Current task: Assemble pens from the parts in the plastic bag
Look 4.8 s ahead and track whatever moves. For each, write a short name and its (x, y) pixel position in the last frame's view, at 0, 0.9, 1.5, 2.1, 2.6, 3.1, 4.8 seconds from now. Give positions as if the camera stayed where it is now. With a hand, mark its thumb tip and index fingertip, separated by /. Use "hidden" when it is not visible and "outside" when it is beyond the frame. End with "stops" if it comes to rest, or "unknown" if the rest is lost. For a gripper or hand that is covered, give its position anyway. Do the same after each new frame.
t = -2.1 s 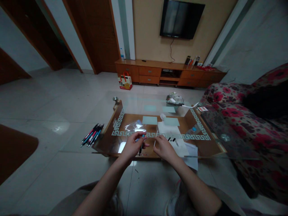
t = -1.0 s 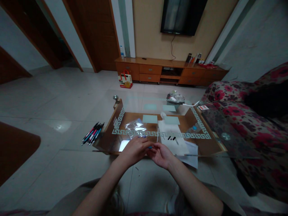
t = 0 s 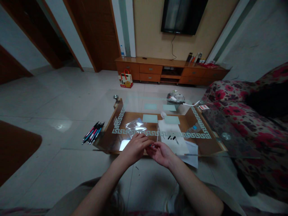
left hand: (146, 147)/(154, 145) (147, 137)/(146, 129) (146, 137)/(146, 132) (146, 137)/(145, 131) (141, 156)/(140, 140) (139, 161)/(141, 142) (145, 144)/(148, 141)
right hand: (153, 145)/(152, 143) (157, 139)/(158, 137) (159, 143)/(157, 142) (162, 143)/(159, 142) (162, 154)/(161, 149) (161, 158)/(160, 150) (165, 153)/(158, 145)

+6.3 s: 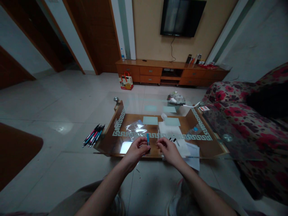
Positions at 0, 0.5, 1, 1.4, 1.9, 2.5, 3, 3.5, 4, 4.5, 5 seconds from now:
blue pen barrel: (148, 140) (154, 145) (154, 147) (154, 148) (153, 146) (150, 143) stops
left hand: (150, 147)/(148, 141) (153, 152)/(153, 146) (153, 153)/(154, 148) (153, 153)/(156, 148) (153, 152)/(154, 147) (152, 148)/(152, 144) stops
right hand: (159, 144)/(157, 144) (161, 140)/(161, 137) (160, 142)/(160, 140) (160, 143)/(160, 143) (161, 144)/(157, 141) (181, 130)/(179, 128) (168, 141)/(165, 140) (160, 153)/(155, 145) (160, 152)/(156, 146) (161, 152)/(156, 147) (163, 149)/(160, 150)

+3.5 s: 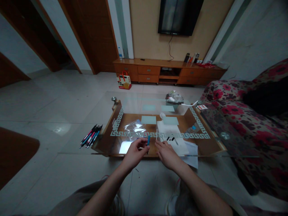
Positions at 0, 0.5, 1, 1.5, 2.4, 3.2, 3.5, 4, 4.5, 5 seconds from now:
blue pen barrel: (149, 142) (149, 142) (149, 142) (149, 142) (149, 142) (149, 142) (149, 142) (151, 143) (152, 146) (153, 146)
white ink refill: (157, 136) (158, 137) (159, 137) (160, 137) (161, 140) (161, 148) (156, 147) (160, 140) (163, 135) (163, 136)
right hand: (159, 152)/(154, 144) (159, 151)/(154, 145) (160, 151)/(155, 147) (162, 149)/(158, 149) (164, 148)/(163, 150) (167, 152)/(166, 149) (160, 151)/(160, 151) (159, 140)/(160, 134) (166, 134)/(167, 131) (164, 134)/(163, 133)

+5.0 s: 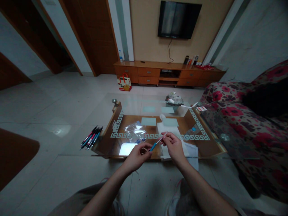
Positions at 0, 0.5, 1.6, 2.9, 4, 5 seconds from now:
right hand: (163, 136)/(162, 135) (160, 139)/(160, 136) (159, 139)/(156, 137) (161, 140)/(159, 139) (163, 138)/(158, 139) (159, 141)/(158, 141)

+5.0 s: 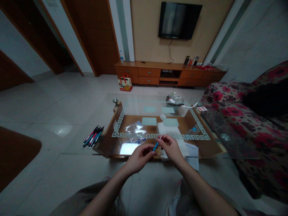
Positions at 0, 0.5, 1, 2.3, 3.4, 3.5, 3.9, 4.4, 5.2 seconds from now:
blue pen barrel: (155, 148) (155, 148) (155, 149) (153, 155) (151, 154) (151, 154) (151, 154) (151, 154) (152, 153)
white ink refill: (160, 139) (159, 140) (159, 141) (154, 145) (151, 143) (151, 143) (151, 142) (151, 142) (156, 146)
left hand: (156, 153)/(157, 149) (155, 152)/(156, 150) (156, 153)/(156, 152) (155, 157)/(156, 144) (153, 153)/(152, 143) (153, 153)/(153, 144) (152, 153)/(152, 144) (153, 153)/(153, 144) (154, 154)/(156, 147)
right hand: (159, 140)/(159, 141) (159, 140)/(160, 143) (160, 139)/(159, 143) (154, 147)/(154, 151) (170, 142)/(167, 136) (170, 142)/(166, 136) (166, 141)/(161, 137) (166, 141)/(163, 140) (161, 140)/(162, 137)

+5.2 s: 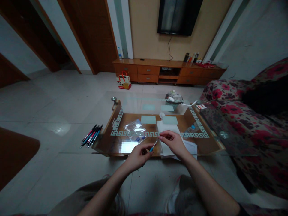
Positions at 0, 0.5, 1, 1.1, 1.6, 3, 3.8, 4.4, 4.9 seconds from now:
small metal pen spring: (158, 137) (158, 139) (157, 142) (156, 143) (155, 142) hidden hidden hidden hidden
black pen tip section: (167, 138) (167, 138) (167, 138) (167, 138) (167, 138) (167, 138) (167, 138) (163, 136) (161, 135)
left hand: (153, 152)/(155, 145) (153, 152)/(155, 144) (153, 153)/(155, 143) (153, 152)/(154, 141) (155, 155)/(156, 141) (153, 151)/(153, 138) (153, 151)/(154, 139) (153, 151)/(154, 139) (153, 150)/(155, 142)
right hand: (160, 138)/(161, 136) (160, 139)/(160, 136) (158, 143)/(158, 135) (157, 144)/(158, 134) (156, 144)/(158, 134) (179, 137)/(172, 131) (172, 141)/(166, 137) (169, 135)/(165, 134) (165, 134)/(165, 131)

